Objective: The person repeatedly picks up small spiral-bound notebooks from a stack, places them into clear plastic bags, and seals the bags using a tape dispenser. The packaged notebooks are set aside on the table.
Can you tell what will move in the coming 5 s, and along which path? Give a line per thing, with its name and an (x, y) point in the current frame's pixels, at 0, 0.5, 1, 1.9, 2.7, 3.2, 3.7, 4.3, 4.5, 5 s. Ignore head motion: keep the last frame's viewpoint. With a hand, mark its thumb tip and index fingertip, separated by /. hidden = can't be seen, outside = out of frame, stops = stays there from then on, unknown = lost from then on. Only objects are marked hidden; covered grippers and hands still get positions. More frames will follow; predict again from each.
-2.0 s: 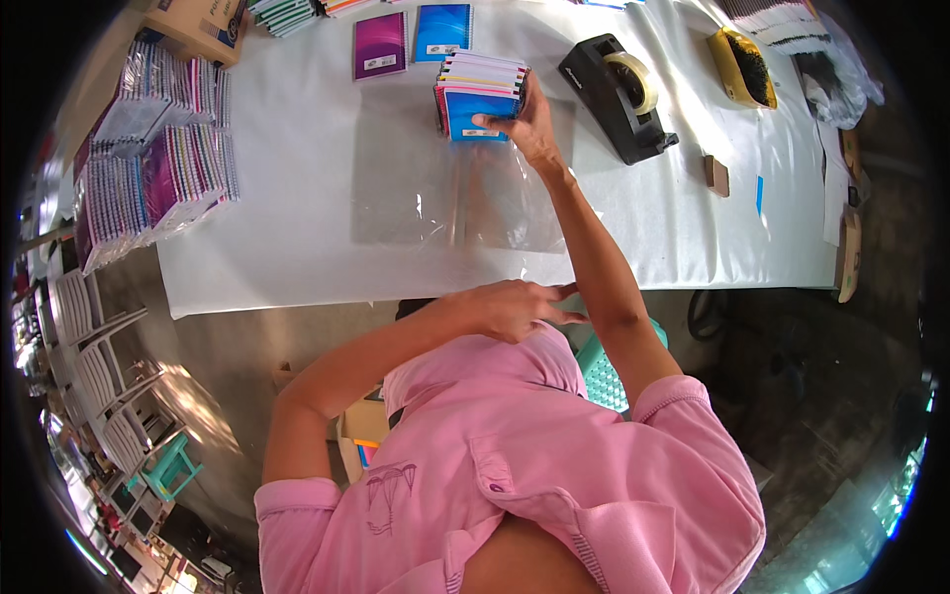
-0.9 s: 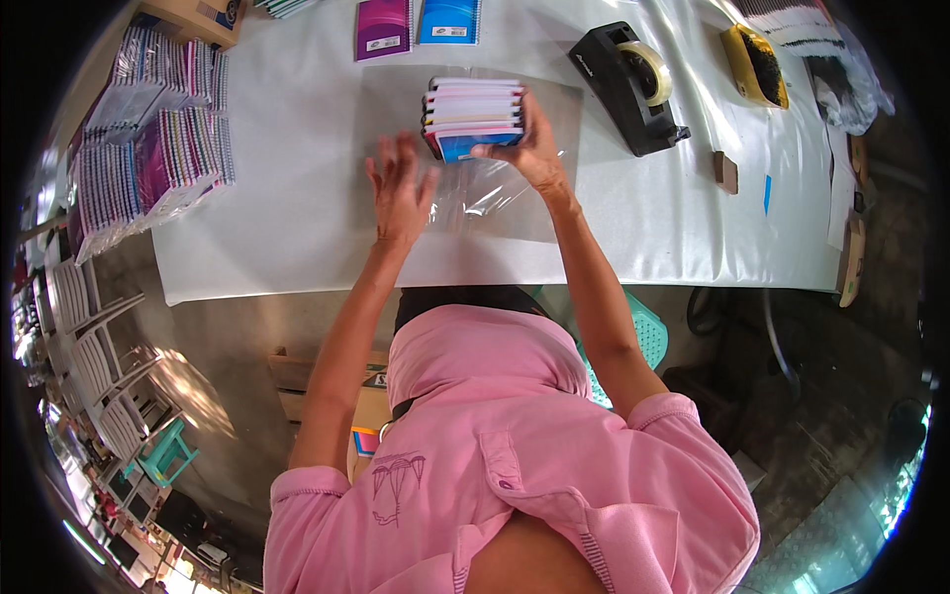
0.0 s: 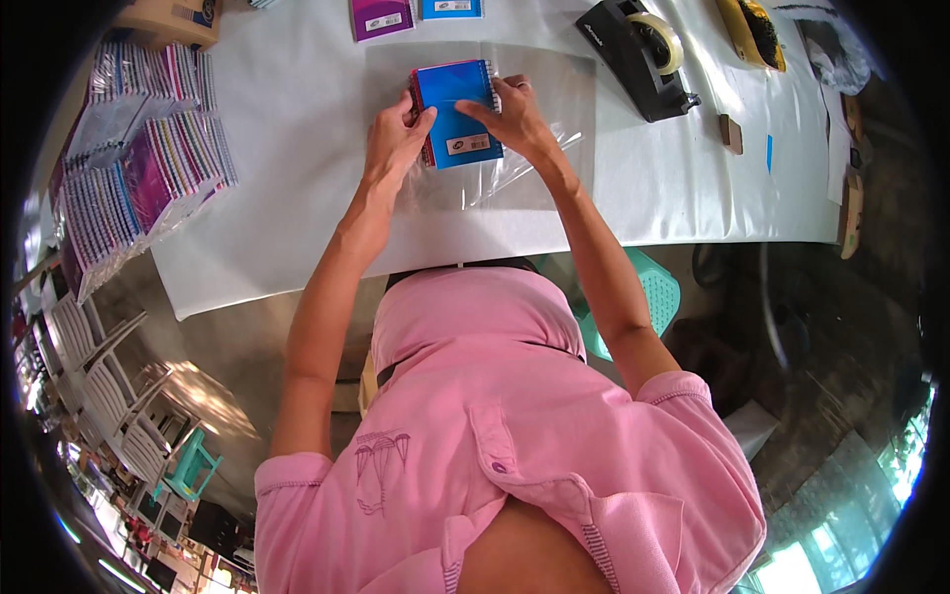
clear plastic wrapping sheet: (478, 146) (478, 146) (485, 128) (465, 115) (458, 127) (446, 126) (452, 120) (460, 122) stops
left hand: (433, 108)/(423, 100) (437, 120)/(420, 106) (426, 120)/(412, 110) (463, 119)/(419, 82) (437, 124)/(411, 89) (377, 168)/(357, 137) (433, 204)/(423, 145) (413, 43)/outside (426, 111)/(472, 89) (442, 107)/(475, 96)
right hand: (453, 105)/(475, 95) (489, 100)/(490, 106) (551, 136)/(563, 132) (458, 188)/(446, 164) (478, 121)/(463, 104) (472, 133)/(450, 116) (441, 149)/(444, 142) (453, 153)/(458, 158) (451, 149)/(455, 152) (490, 150)/(466, 139)

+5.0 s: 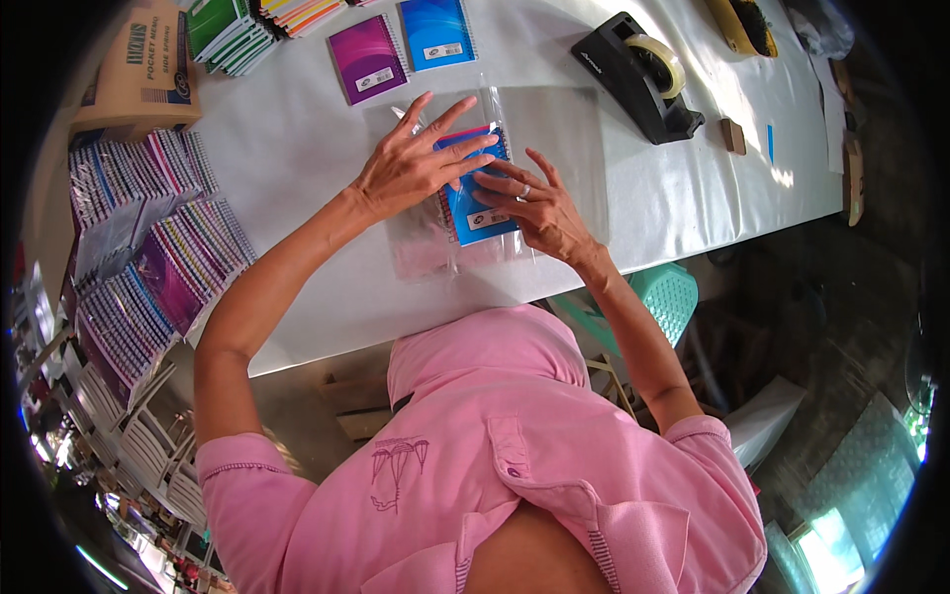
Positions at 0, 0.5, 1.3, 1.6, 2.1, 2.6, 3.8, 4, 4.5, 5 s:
stack of spiral notebooks with blue cover: (477, 187) (481, 187) (466, 176) (463, 176) (470, 174) (487, 178) (491, 159) (483, 153) (474, 151) (469, 148)
clear plastic wrapping sheet: (477, 184) (481, 184) (470, 186) (467, 186) (472, 179) (488, 184) (492, 167) (485, 161) (478, 160) (471, 158)
left hand: (454, 171)/(487, 157) (462, 159)/(499, 138) (455, 135)/(529, 75) (446, 148)/(515, 71) (456, 151)/(513, 64) (472, 149)/(527, 70) (486, 189)/(465, 97) (475, 190)/(427, 113) (474, 172)/(434, 103) (451, 190)/(445, 150)
right hand: (507, 207)/(483, 201) (507, 208)/(477, 199) (698, 104)/(699, 102) (704, 116)/(686, 107) (597, 145)/(608, 137) (483, 183)/(511, 166) (514, 203)/(522, 102) (493, 200)/(499, 111) (503, 201)/(507, 123) (487, 198)/(494, 144)

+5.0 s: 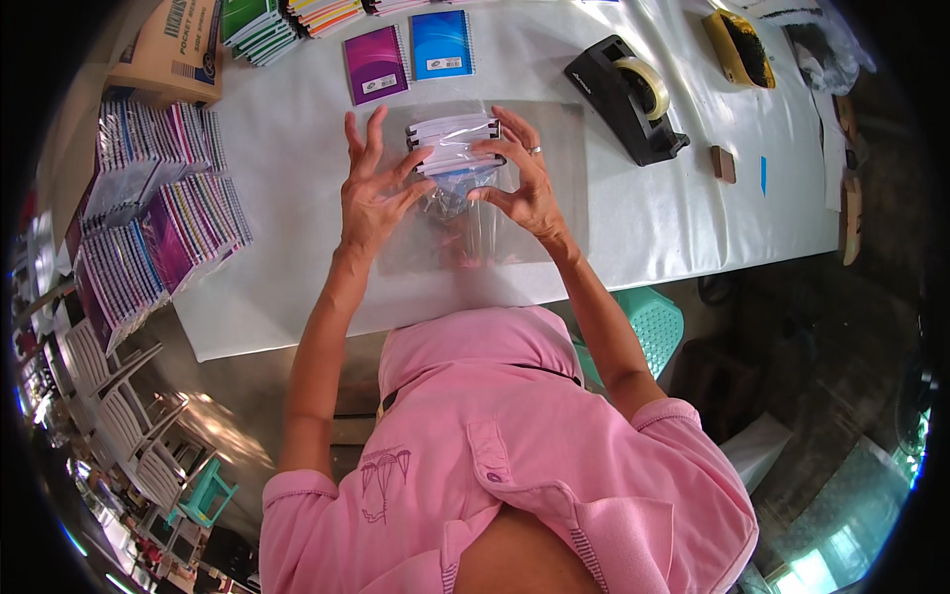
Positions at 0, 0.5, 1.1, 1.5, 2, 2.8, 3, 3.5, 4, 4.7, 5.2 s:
stack of spiral notebooks with blue cover: (453, 150) (455, 145) (458, 154) (459, 163) (460, 159) (462, 160) (466, 161) (463, 160) (469, 158) (456, 172) (458, 170)
clear plastic wrapping sheet: (454, 159) (455, 152) (455, 150) (459, 166) (462, 165) (460, 167) (464, 167) (461, 165) (487, 156) (458, 172) (459, 167)
left hand: (434, 188)/(430, 148) (441, 169)/(446, 142) (439, 145)/(453, 118) (413, 184)/(454, 136) (407, 183)/(453, 138) (420, 183)/(459, 140) (428, 188)/(463, 133) (458, 170)/(471, 111) (441, 190)/(425, 83) (411, 143)/(394, 94) (433, 202)/(445, 172)
right hand: (465, 198)/(475, 147) (464, 172)/(471, 145) (472, 137)/(467, 123) (511, 131)/(489, 124) (680, 135)/(675, 135) (457, 183)/(469, 204) (462, 185)/(471, 209) (455, 178)/(465, 205) (490, 187)/(473, 140) (520, 181)/(514, 164) (478, 206)/(478, 172)

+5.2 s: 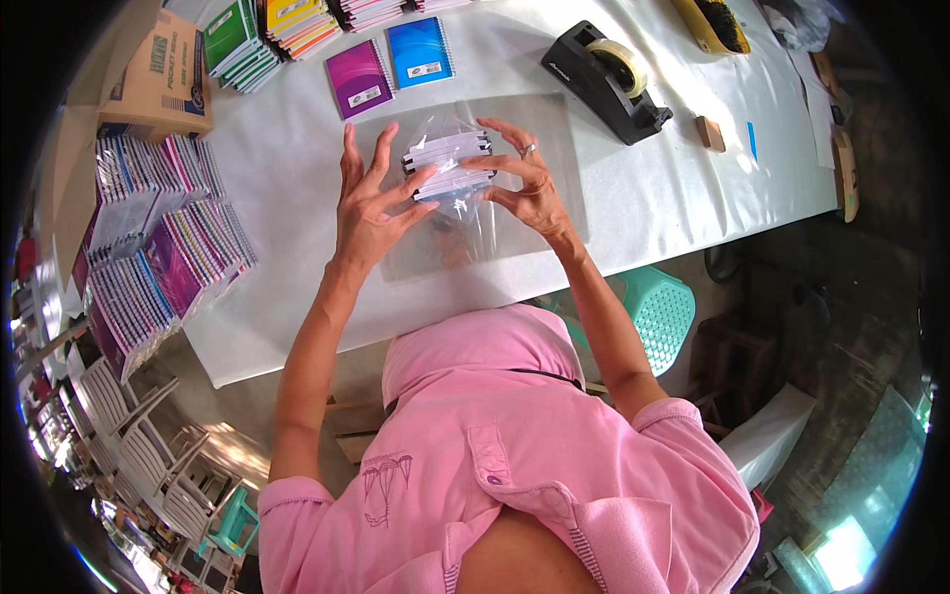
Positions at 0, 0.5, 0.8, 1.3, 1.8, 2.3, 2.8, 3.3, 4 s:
left hand: (428, 202)/(436, 171) (433, 159)/(430, 115) (431, 163)/(444, 145) (434, 143)/(449, 127) (423, 210)/(432, 171) (426, 171)/(437, 147) (425, 168)/(443, 139) (416, 200)/(453, 154) (409, 199)/(447, 151)
right hand: (472, 201)/(468, 168) (457, 165)/(472, 148) (458, 159)/(457, 141) (464, 158)/(464, 134) (477, 207)/(472, 163) (457, 169)/(470, 154) (458, 159)/(453, 147) (649, 104)/(651, 97) (676, 140)/(679, 139)

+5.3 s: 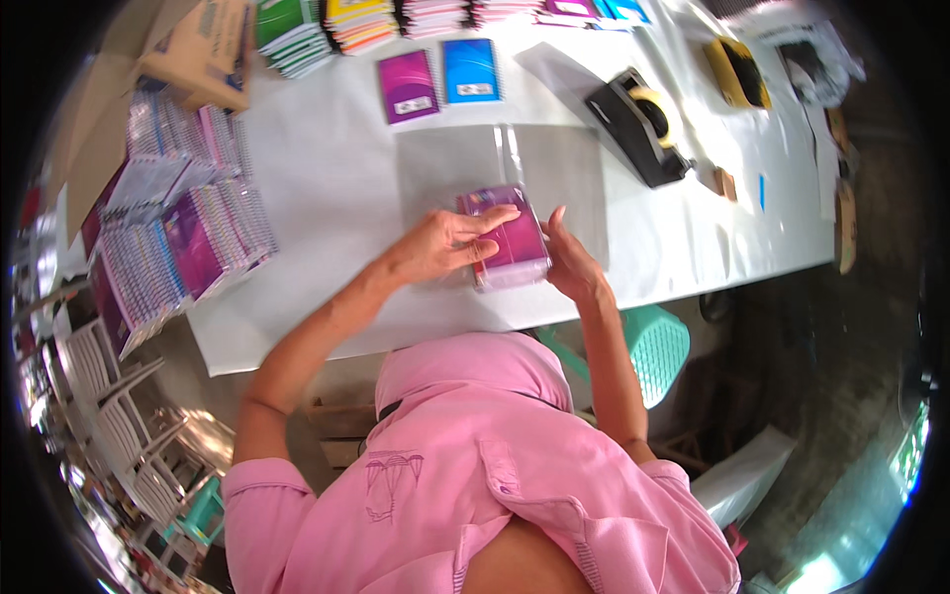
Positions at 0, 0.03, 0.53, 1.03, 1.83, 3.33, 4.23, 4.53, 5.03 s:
stack of spiral notebooks with blue cover: (505, 236) (505, 238) (287, 166) (214, 240) stops
clear plastic wrapping sheet: (505, 236) (504, 238) (267, 171) (181, 224) hidden hidden hidden hidden hidden
stack of assorted spiral notebooks: hidden hidden hidden hidden hidden (427, 55) (333, 95) (329, 96) (322, 103)
yellow spiral notebook: hidden hidden outside outside outside outside outside (318, 90) (326, 103)
green spiral notebook: hidden hidden (287, 11) (287, 11) (287, 11) (287, 11) (287, 11) (287, 11) (285, 33)
left hand: (491, 242)/(507, 210) (484, 236)/(497, 203) (292, 294)/(263, 276) (155, 372)/(128, 387) (505, 255)/(530, 219) (403, 62)/(414, 48) (312, 104)/(330, 89) (297, 109)/(322, 94) (278, 116)/(312, 94)
right hand: (539, 221)/(520, 227) (528, 227)/(517, 226) (272, 156)/(291, 146) (233, 198)/(232, 163) (595, 23)/(578, 4) outside (391, 2)/outside (337, 76)/(309, 82) (314, 60)/(282, 56)

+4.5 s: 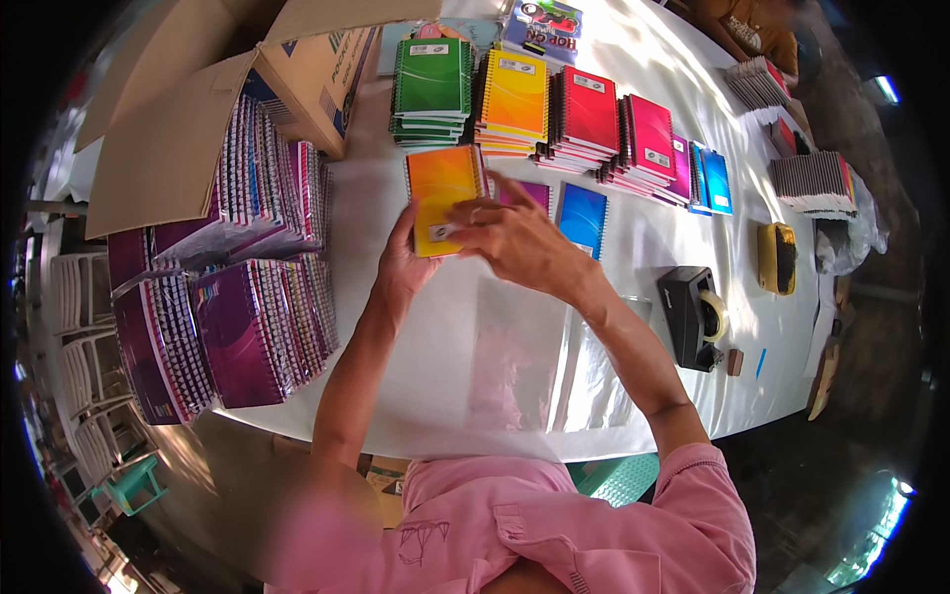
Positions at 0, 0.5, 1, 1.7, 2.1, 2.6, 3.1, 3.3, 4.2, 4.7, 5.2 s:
stack of assorted spiral notebooks: (447, 200) (435, 203) (422, 209) (468, 214) (497, 213) (508, 223) (534, 237) (563, 250) (570, 274) (556, 261) (564, 268)
green spiral notebook: (430, 76) (434, 109) (419, 213) hidden hidden hidden hidden hidden hidden hidden hidden
green spiral notebook: hidden (440, 60) (441, 74) (470, 211) (502, 208) (546, 208) hidden hidden hidden hidden hidden
yellow spiral notebook: (515, 94) (515, 94) (515, 94) (515, 94) (533, 105) (510, 225) (531, 227) (550, 257) (551, 228) (542, 214) (549, 223)
red spiral notebook: (589, 110) (589, 110) (589, 110) (589, 110) (589, 110) (589, 110) (591, 260) (592, 253) (613, 281) (591, 272) (603, 277)
pink spiral notebook: (652, 135) (652, 135) (652, 135) (652, 135) (652, 135) (652, 135) (652, 135) (652, 135) (565, 278) (559, 266) (570, 271)
blue spiral notebook: (715, 180) (715, 180) (715, 180) (715, 180) (715, 180) (715, 180) (715, 180) (715, 180) (715, 180) (715, 180) (717, 202)
left hand: (411, 203)/(436, 190) (385, 197)/(424, 183) (386, 206)/(412, 191) (445, 215)/(464, 199) (474, 205)/(488, 197) (470, 205)/(498, 197) (508, 215)/(530, 212) (531, 227)/(551, 222) (527, 239)/(556, 254) (522, 232)/(551, 236) (531, 247)/(550, 241)
right hand: (486, 210)/(456, 203) (457, 164)/(426, 140) (453, 108)/(436, 90) (521, 155)/(518, 131) (542, 144)/(535, 132) (579, 177)/(575, 159) (614, 213)/(602, 203) (642, 154)/(657, 142) (632, 265)/(621, 247) (638, 241)/(648, 231) (721, 220)/(726, 221)

